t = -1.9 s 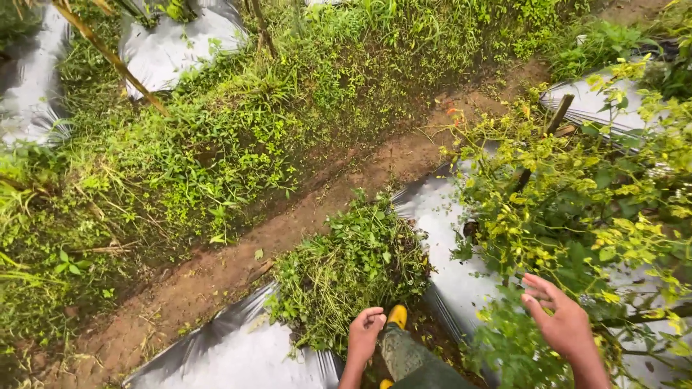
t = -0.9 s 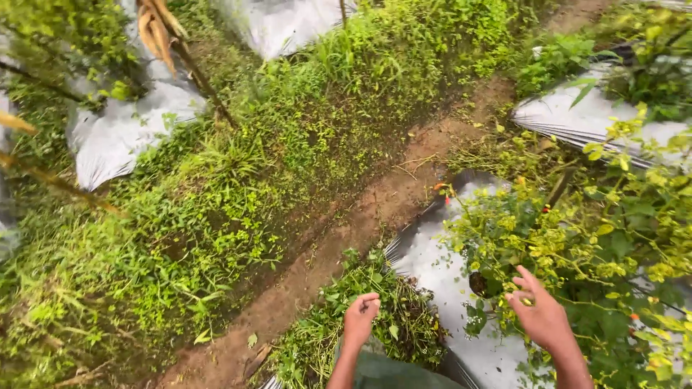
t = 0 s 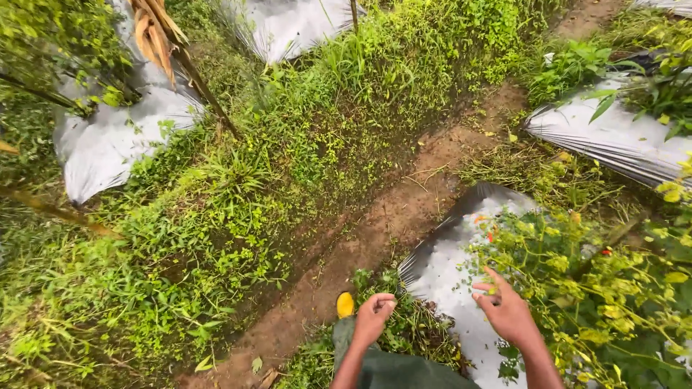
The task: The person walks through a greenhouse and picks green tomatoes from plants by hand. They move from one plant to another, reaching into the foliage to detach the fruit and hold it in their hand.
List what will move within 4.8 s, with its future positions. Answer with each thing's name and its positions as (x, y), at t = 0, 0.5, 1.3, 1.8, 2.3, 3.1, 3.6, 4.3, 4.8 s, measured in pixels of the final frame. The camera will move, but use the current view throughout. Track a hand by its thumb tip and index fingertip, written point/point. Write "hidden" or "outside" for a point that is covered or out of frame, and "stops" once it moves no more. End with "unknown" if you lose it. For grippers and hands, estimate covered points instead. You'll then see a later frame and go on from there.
left hand: (393, 304)/(394, 299) (363, 257)/(366, 255) (305, 203)/(309, 202) (306, 194)/(311, 193) (328, 193)/(333, 193) (392, 132)/(396, 136) (418, 127)/(422, 132) (449, 80)/(452, 86) (456, 60)/(459, 65)
right hand: (475, 294)/(486, 264) (478, 231)/(489, 231) (479, 231)/(473, 225) (469, 236)/(481, 234) (466, 245)/(473, 240) (509, 218)/(515, 215) (515, 217)/(534, 219) (521, 287)/(532, 283) (539, 229)/(550, 229)

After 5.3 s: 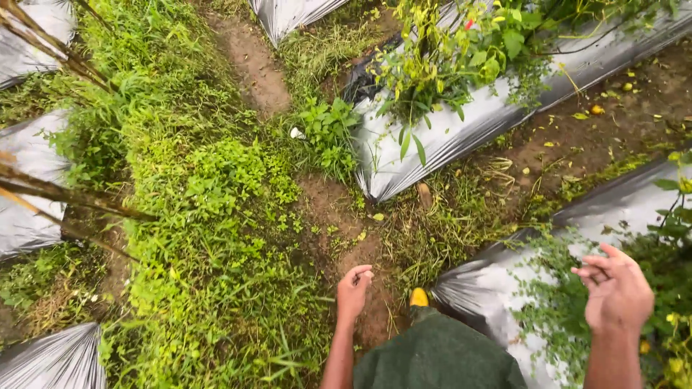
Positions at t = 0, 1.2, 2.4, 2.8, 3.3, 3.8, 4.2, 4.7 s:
left hand: (368, 274)/(371, 268) (412, 151)/(410, 148) (447, 82)/(442, 83) (448, 83)/(445, 88) (447, 84)/(444, 88) (450, 80)/(449, 83) (460, 81)/(460, 83) (546, 45)/(550, 45)
right hand: (605, 265)/(604, 248) (541, 161)/(542, 158) (540, 111)/(540, 103) (560, 111)/(558, 106) (576, 96)/(576, 90) (579, 79)/(579, 72) (590, 60)/(588, 54) (624, 25)/(620, 20)

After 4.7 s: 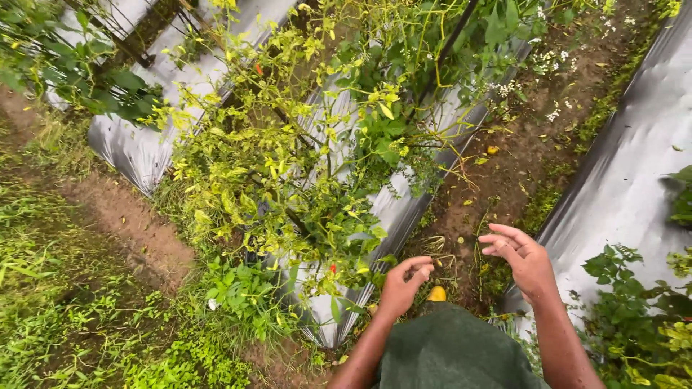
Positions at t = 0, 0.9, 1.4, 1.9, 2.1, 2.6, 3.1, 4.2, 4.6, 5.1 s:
left hand: (427, 271)/(431, 260) (299, 181)/(280, 181) (304, 173)/(304, 165) (299, 182)/(310, 182) (312, 177)/(320, 173) (371, 163)/(364, 149) (447, 187)/(447, 177) (563, 200)/(556, 180) (598, 199)/(601, 198) (626, 200)/(627, 206)
right hand: (498, 241)/(491, 226) (496, 220)/(487, 205) (490, 213)/(481, 198) (479, 220)/(474, 200) (487, 222)/(481, 202) (535, 243)/(536, 221) (590, 261)/(602, 241) outside outside (683, 302)/(676, 292)

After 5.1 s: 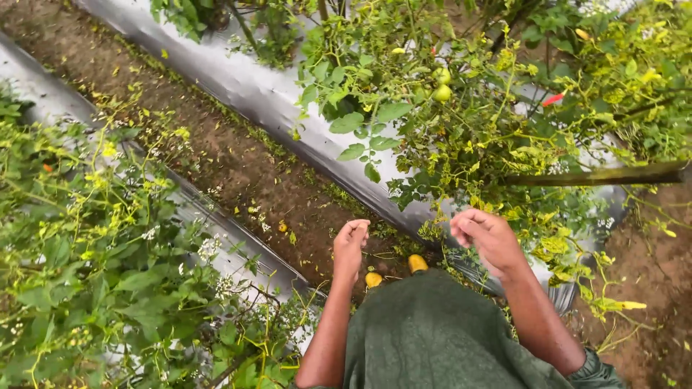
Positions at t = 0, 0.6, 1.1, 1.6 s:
left hand: (363, 226)/(368, 222) (403, 233)/(405, 225) (409, 231)/(415, 231) (405, 233)/(411, 234)
right hand: (460, 221)/(450, 222) (451, 241)/(446, 227) (452, 246)/(450, 220) (489, 196)/(485, 174)

